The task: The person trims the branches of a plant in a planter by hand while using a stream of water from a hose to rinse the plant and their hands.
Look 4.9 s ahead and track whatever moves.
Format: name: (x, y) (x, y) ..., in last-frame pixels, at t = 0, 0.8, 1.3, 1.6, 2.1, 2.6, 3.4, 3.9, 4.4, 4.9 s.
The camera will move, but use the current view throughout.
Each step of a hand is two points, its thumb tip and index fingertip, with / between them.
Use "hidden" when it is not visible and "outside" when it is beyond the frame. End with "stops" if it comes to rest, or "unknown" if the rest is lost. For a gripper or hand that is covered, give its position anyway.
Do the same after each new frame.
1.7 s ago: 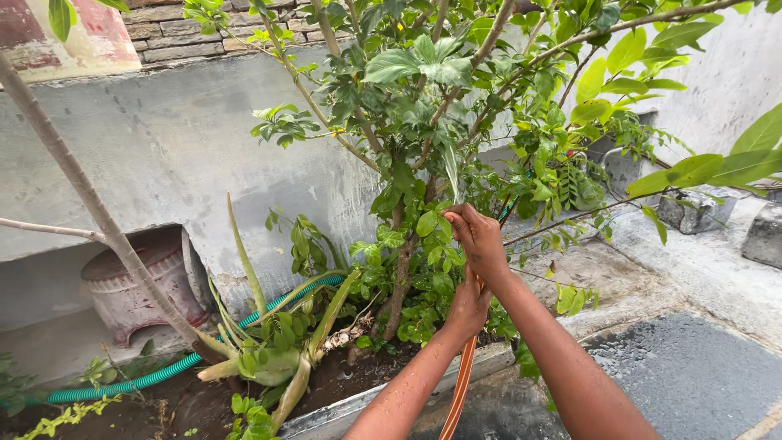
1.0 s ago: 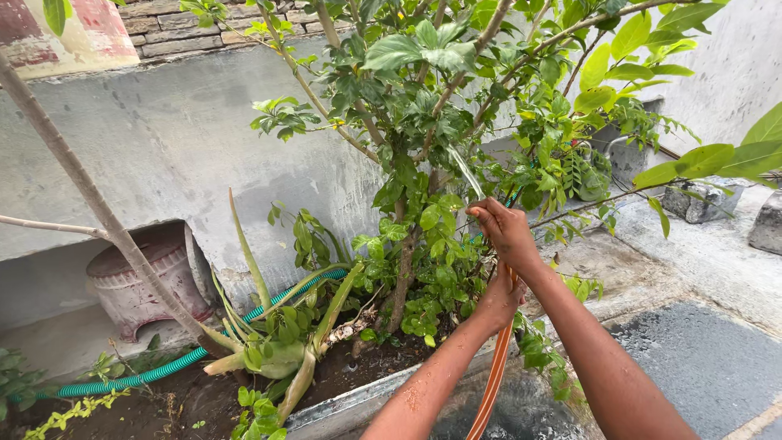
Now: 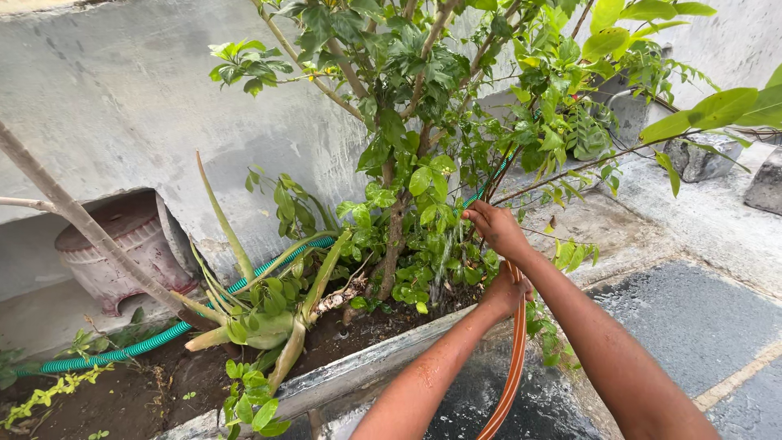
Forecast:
orange striped hose: (518, 346) (543, 343) (543, 345) (538, 344) (532, 344) (532, 350) (532, 342) (542, 353) (554, 363) (566, 364)
left hand: (524, 282)/(515, 270) (469, 263)/(464, 241) (455, 269)/(454, 248) (457, 271)/(457, 249) (464, 272)/(460, 245) (458, 270)/(461, 243) (486, 305)/(477, 277) (459, 315)/(449, 285) (479, 312)/(460, 283) (482, 304)/(469, 276)
right hand: (465, 214)/(470, 219) (491, 216)/(496, 217) (488, 229)/(492, 227) (481, 230)/(487, 230) (475, 234)/(479, 234) (477, 262)/(479, 248) (470, 256)/(474, 248) (470, 268)/(474, 263) (482, 270)/(489, 266) (510, 251)/(519, 255)

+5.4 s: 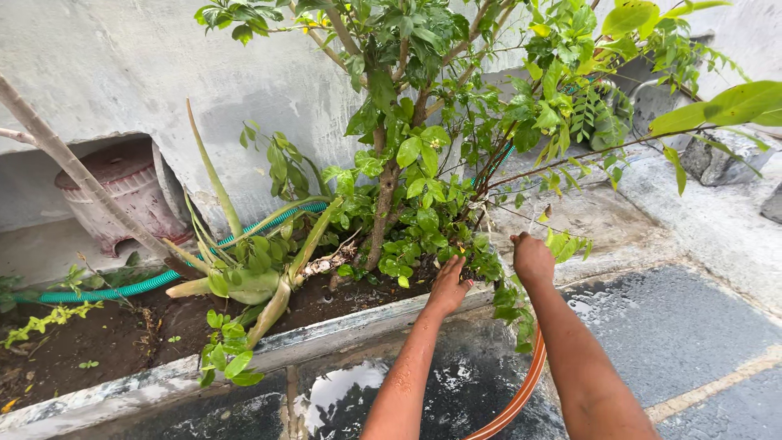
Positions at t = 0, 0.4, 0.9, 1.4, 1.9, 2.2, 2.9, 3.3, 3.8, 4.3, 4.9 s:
orange striped hose: (539, 354) (533, 361) (539, 359) (540, 361) (547, 364) (543, 367) (527, 360) (495, 338) (493, 345) stops
left hand: (471, 283)/(461, 255) (480, 283)/(470, 257) (482, 284)/(471, 258) (482, 282)/(470, 256) (486, 267)/(473, 244) (487, 252)/(472, 237) (456, 230)/(449, 223) (411, 178)/(423, 174) (410, 192)/(411, 186) (410, 199)/(413, 197) (417, 200)/(422, 199)
right hand: (510, 237)/(518, 243) (481, 252)/(486, 251) (485, 255)/(490, 258) (485, 263)/(489, 262) (494, 271)/(501, 270) (486, 285)/(491, 279) (465, 267)/(471, 264) (443, 228)/(448, 229) (429, 246)/(435, 244) (432, 249)/(438, 250) (436, 251)/(444, 252)

